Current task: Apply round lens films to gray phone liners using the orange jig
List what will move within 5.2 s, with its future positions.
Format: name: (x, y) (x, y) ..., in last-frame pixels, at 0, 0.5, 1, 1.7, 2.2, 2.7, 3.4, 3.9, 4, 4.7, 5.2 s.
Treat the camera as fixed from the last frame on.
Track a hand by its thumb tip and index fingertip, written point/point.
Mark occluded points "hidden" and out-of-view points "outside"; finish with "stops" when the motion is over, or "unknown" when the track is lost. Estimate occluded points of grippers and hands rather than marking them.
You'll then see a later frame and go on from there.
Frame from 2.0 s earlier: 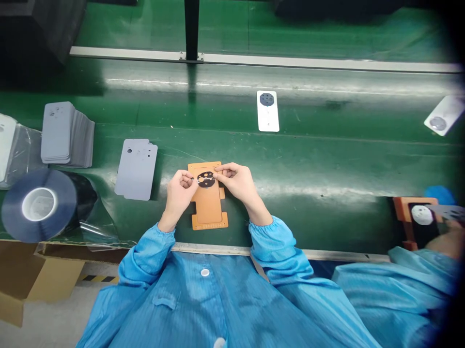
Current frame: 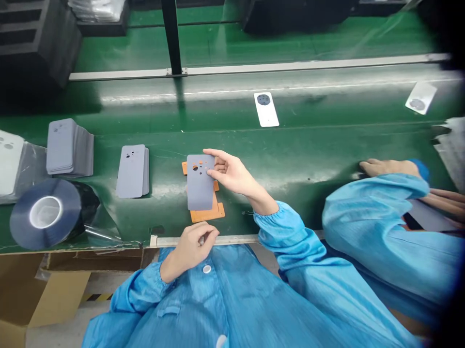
round black lens film: hidden hidden hidden hidden hidden hidden hidden (195, 134) (196, 122) (198, 107) (182, 120)
gray and white phone liner: (201, 182) (202, 189) (202, 189) (199, 185) (201, 197) (182, 194) (185, 188) (205, 145) (205, 133) (201, 118) (186, 130)
left hand: (217, 230)/(218, 237) (207, 220)/(209, 198) (205, 218)/(210, 200) (206, 215)/(208, 201) (205, 227)/(210, 208) (180, 207)/(180, 194) (168, 211)/(174, 204) (131, 216)/(139, 217) unknown
right hand: (208, 172)/(202, 153) (213, 177)/(199, 163) (209, 178)/(200, 161) (191, 191)/(189, 173) (209, 194)/(210, 184) (196, 211)/(190, 196) (203, 193)/(199, 188) (223, 141)/(219, 146) (220, 130)/(218, 135) (211, 130)/(214, 119) (133, 225)/(140, 219)

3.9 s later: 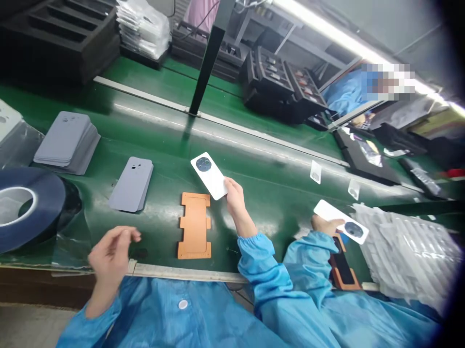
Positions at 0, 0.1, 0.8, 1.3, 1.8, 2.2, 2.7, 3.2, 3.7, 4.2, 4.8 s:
round black lens film: (203, 164) (205, 155) (209, 143) (235, 150) stops
gray and white phone liner: (209, 176) (210, 166) (208, 152) (236, 158) stops
round black lens film: hidden hidden hidden hidden hidden (89, 236) (68, 233) (183, 215) (196, 206) stops
blue roll of film carrier tape: (16, 206) (16, 206) (16, 206) (16, 206) (19, 219) (20, 219) (18, 220) (18, 214) stops
right hand: (224, 177)/(218, 179) (222, 167)/(217, 170) (213, 164)/(216, 156) (125, 240)/(129, 235) (113, 232)/(102, 231) (100, 236)/(93, 232) (98, 231)/(100, 225) (190, 209)/(187, 206) (204, 204)/(200, 202) (204, 204)/(200, 201) (205, 203)/(206, 201)

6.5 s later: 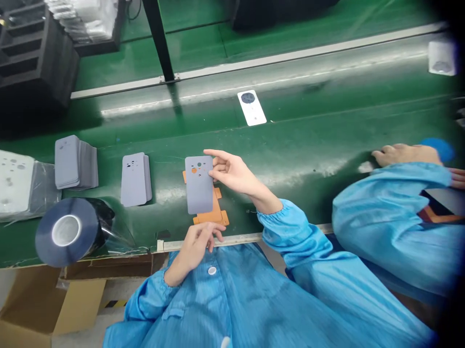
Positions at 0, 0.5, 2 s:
gray and white phone liner: (200, 185) (204, 198) (183, 204)
left hand: (212, 222)/(225, 231) (210, 227)/(212, 207) (173, 203)/(173, 195)
right hand: (208, 173)/(202, 154) (213, 184)/(201, 171) (194, 220)/(182, 205)

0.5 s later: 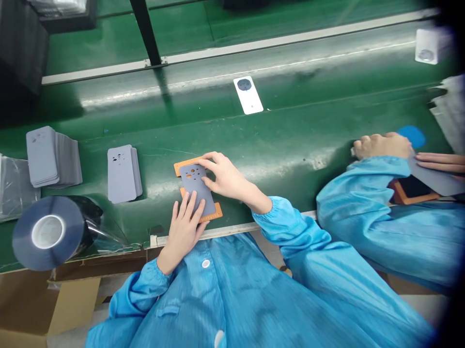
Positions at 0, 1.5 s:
gray and white phone liner: (198, 190) (176, 198)
left hand: (204, 219)/(205, 199) (165, 197)/(165, 189)
right hand: (206, 176)/(193, 162) (187, 214)/(174, 199)

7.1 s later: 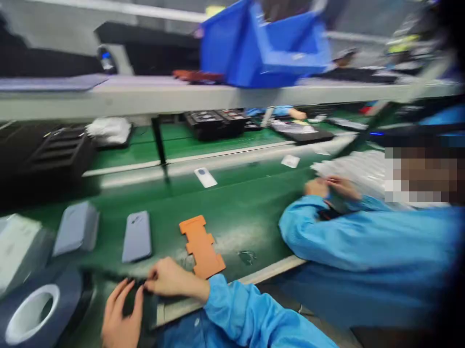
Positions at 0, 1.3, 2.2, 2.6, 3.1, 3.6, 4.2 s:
round black lens film: hidden (156, 268) (192, 231) stops
blue roll of film carrier tape: (33, 315) (19, 319) stops
left hand: (141, 283)/(136, 274) (149, 266)/(153, 265) (187, 234)/(182, 234) (186, 234)/(183, 234) (187, 235)/(183, 235) (187, 234)/(183, 234) (186, 236)/(182, 239)
right hand: (151, 287)/(150, 290) (162, 259)/(159, 257) (198, 227)/(194, 226) (198, 227)/(194, 226) (199, 225)/(200, 224) stops

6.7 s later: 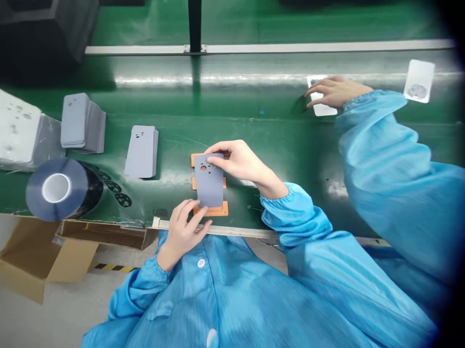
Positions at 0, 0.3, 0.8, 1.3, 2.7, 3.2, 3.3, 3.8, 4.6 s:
round black lens film: hidden hidden hidden hidden (164, 163) (210, 90) stops
gray and white phone liner: (209, 181) (210, 185) (210, 184) (210, 181) (171, 181) (211, 102) stops
left hand: (206, 220)/(208, 209) (206, 217)/(216, 203) (203, 215)/(215, 204) (204, 215)/(215, 204) (165, 188)/(164, 178) unknown
right hand: (209, 160)/(204, 159) (211, 163)/(205, 162) (211, 162)/(207, 158) (203, 182)/(200, 170) (191, 192)/(190, 180) (225, 109)/(224, 107) (225, 109)/(226, 107) (139, 189)/(145, 190) (143, 200)/(135, 197)

